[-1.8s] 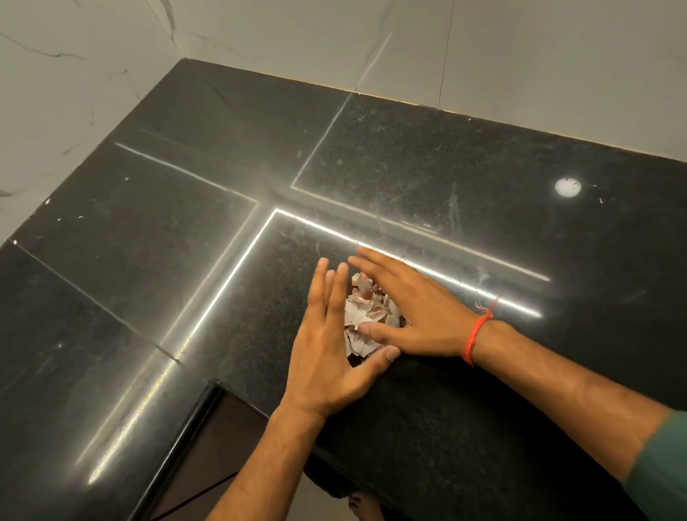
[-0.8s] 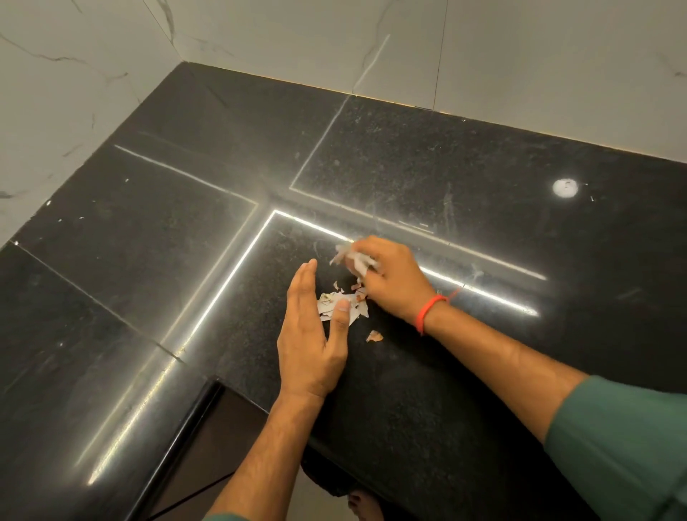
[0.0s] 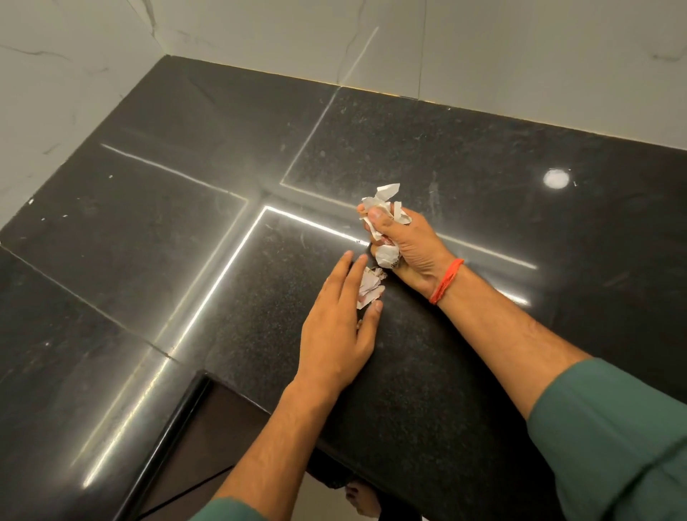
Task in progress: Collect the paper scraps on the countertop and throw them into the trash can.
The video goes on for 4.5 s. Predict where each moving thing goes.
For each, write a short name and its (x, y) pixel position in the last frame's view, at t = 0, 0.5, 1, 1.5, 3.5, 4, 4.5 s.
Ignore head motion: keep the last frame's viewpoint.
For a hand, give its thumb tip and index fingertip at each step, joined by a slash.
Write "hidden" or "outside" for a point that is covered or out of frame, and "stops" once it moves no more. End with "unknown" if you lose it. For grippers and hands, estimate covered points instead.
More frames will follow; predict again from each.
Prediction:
large handful of paper scraps: (384, 220) (384, 220) (385, 220) (387, 226) (328, 426) stops
few white paper scraps: hidden (367, 292) (354, 282) (282, 321) hidden hidden hidden
left hand: (378, 300)/(361, 255) (361, 302)/(380, 273) (353, 279)/(354, 280) (272, 319)/(274, 314) (302, 482)/(308, 471) unknown
right hand: (370, 212)/(359, 211) (369, 208)/(359, 209) (369, 212)/(358, 212) (355, 225)/(344, 223) (314, 424)/(320, 434) unknown

